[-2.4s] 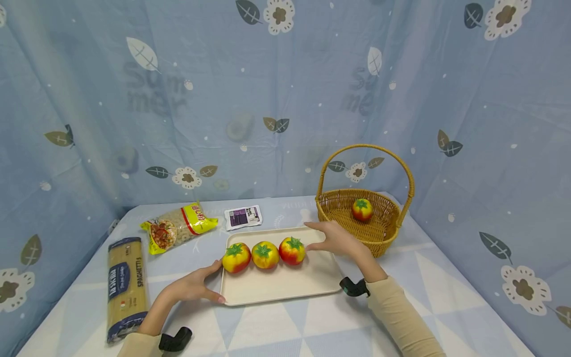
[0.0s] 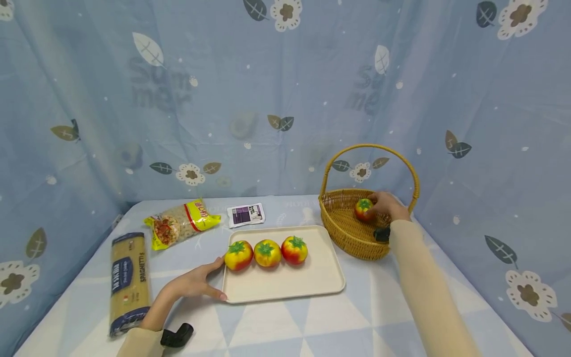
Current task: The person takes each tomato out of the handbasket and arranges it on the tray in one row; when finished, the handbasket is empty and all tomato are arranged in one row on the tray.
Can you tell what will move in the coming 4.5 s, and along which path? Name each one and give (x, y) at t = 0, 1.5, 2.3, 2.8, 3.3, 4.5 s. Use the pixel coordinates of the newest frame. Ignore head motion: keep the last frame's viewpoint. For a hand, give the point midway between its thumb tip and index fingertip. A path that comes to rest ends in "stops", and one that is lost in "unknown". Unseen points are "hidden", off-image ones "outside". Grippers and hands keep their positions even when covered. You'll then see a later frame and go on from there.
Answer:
red and yellow tomato: (365, 209) (364, 206) (358, 207) (350, 209) (343, 211) (322, 229)
right hand: (364, 206) (364, 202) (359, 205) (350, 208) (344, 210) (321, 227)

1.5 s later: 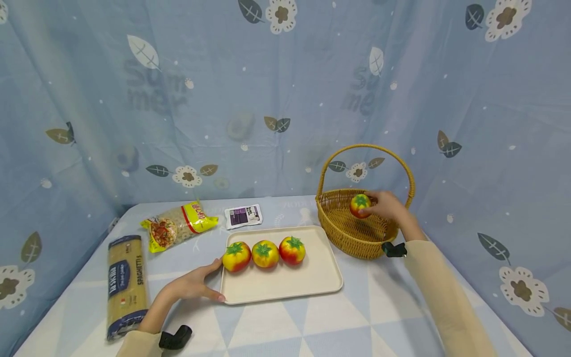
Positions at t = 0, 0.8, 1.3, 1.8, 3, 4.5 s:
red and yellow tomato: (360, 205) (354, 206) (346, 209) (340, 211) (319, 229) (316, 246)
right hand: (360, 202) (355, 205) (347, 208) (340, 210) (318, 227) (315, 242)

